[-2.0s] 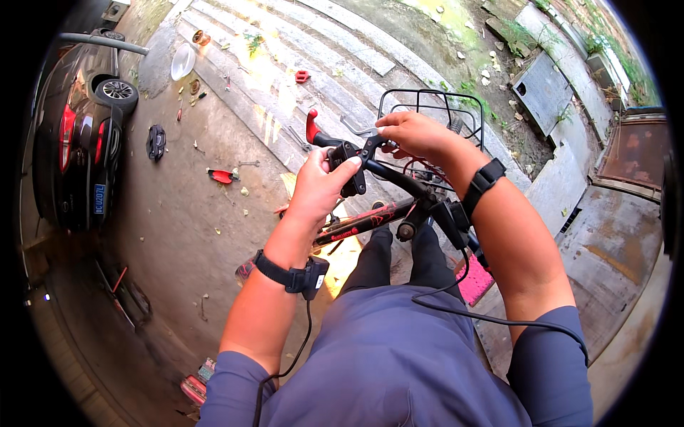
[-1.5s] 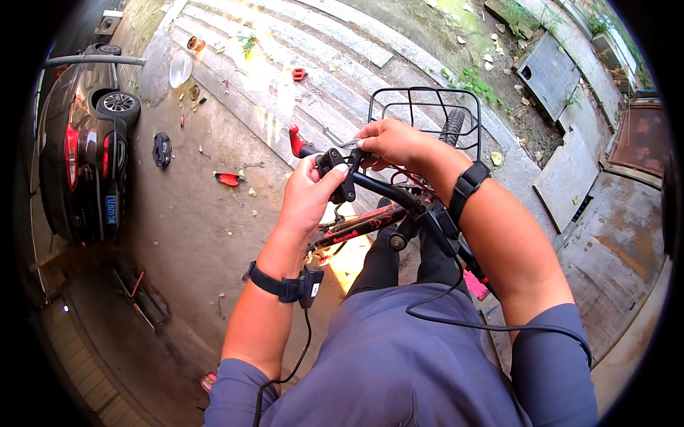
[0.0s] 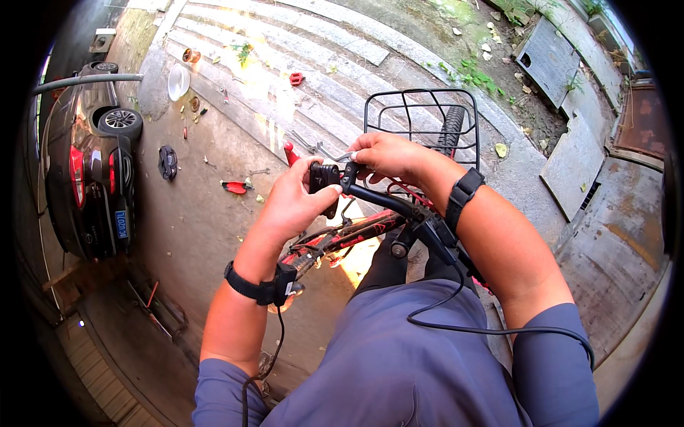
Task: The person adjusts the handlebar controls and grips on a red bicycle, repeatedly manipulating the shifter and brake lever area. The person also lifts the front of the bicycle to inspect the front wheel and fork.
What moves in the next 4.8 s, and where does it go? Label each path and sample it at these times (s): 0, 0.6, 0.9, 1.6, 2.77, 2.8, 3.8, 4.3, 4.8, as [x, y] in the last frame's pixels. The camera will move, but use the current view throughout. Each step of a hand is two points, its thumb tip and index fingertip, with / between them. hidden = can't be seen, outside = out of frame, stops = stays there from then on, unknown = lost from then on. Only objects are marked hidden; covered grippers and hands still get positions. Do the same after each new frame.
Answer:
black folding multi-tool: [325, 184] [330, 187] [330, 184] [335, 185] [326, 178] [324, 178] [286, 260] [288, 261] [298, 260]
left hand: [337, 188]/[328, 166] [340, 186]/[331, 166] [341, 182]/[331, 166] [343, 179]/[334, 171] [332, 192]/[330, 152] [332, 192]/[329, 152] [287, 258]/[282, 237] [289, 260]/[285, 238] [299, 258]/[296, 237]
right hand: [353, 158]/[348, 161] [352, 158]/[347, 161] [352, 158]/[347, 161] [352, 158]/[347, 160] [353, 158]/[347, 161] [353, 158]/[346, 160] [339, 182]/[341, 163] [336, 190]/[339, 144] [382, 181]/[376, 146]

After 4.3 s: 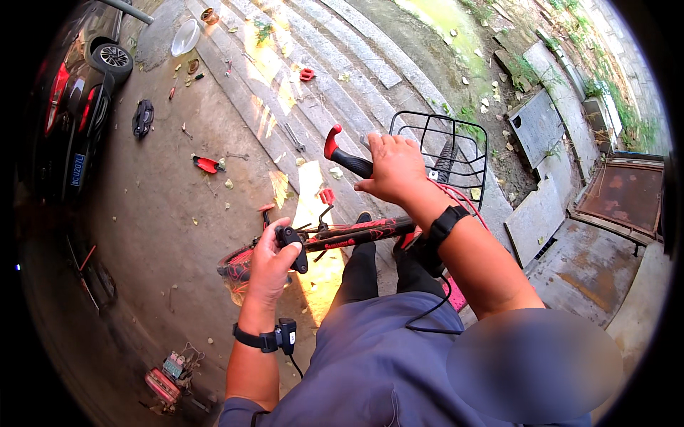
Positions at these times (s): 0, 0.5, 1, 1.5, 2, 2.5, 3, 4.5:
red and black bicycle: [355, 235] [362, 233] [345, 243] [344, 239] [356, 213] [362, 197] [357, 209] [365, 225]
black folding multi-tool: [292, 247] [305, 248] [298, 266] [357, 361] [389, 363] [380, 369] [372, 369] [315, 322]
left hand: [297, 245]/[291, 222] [310, 244]/[304, 222] [303, 266]/[297, 243] [361, 358]/[349, 348] [396, 366]/[383, 355] [387, 371]/[376, 361] [377, 370]/[367, 361] [314, 325]/[320, 315]
right hand: [360, 184]/[376, 141] [410, 185]/[408, 154] [366, 187]/[385, 152] [367, 146]/[382, 115] [376, 113]/[394, 99] [380, 99]/[400, 82] [378, 110]/[399, 95] [429, 123]/[443, 102]

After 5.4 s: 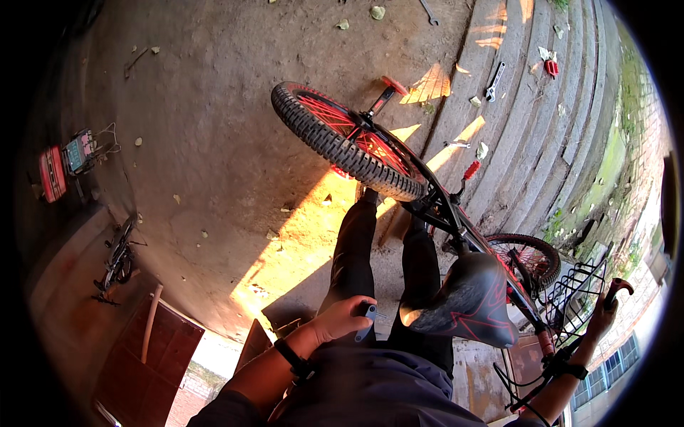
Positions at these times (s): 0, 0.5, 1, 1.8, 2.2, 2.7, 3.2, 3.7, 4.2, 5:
right hand: [604, 295]/[607, 297] [604, 294]/[608, 298] [605, 295]/[610, 295] [604, 294]/[604, 301] [605, 293]/[619, 292] [605, 292]/[615, 292] [605, 292]/[605, 299] [606, 291]/[622, 291] [606, 291]/[619, 287] [606, 294]/[604, 302]

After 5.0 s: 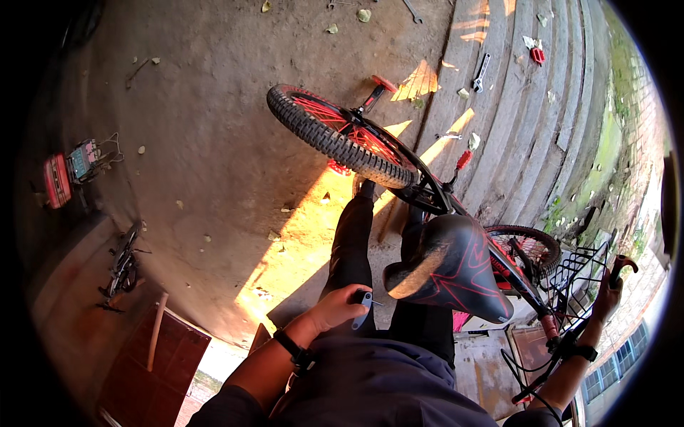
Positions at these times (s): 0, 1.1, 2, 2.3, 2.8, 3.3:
red and black bicycle: [470, 226] [472, 234] [456, 230] stops
black folding multi-tool: [362, 306] [361, 305] [342, 299] [328, 293] [308, 291] [330, 291]
left hand: [366, 309]/[371, 293] [364, 309]/[371, 293] [347, 302]/[353, 285] [335, 296]/[340, 278] [317, 295]/[319, 271] [340, 299]/[346, 274]
right hand: [609, 270]/[609, 279] [607, 268]/[605, 277] [592, 267]/[608, 270] [586, 282]/[608, 281] [580, 324]/[599, 318] [473, 388]/[490, 384]

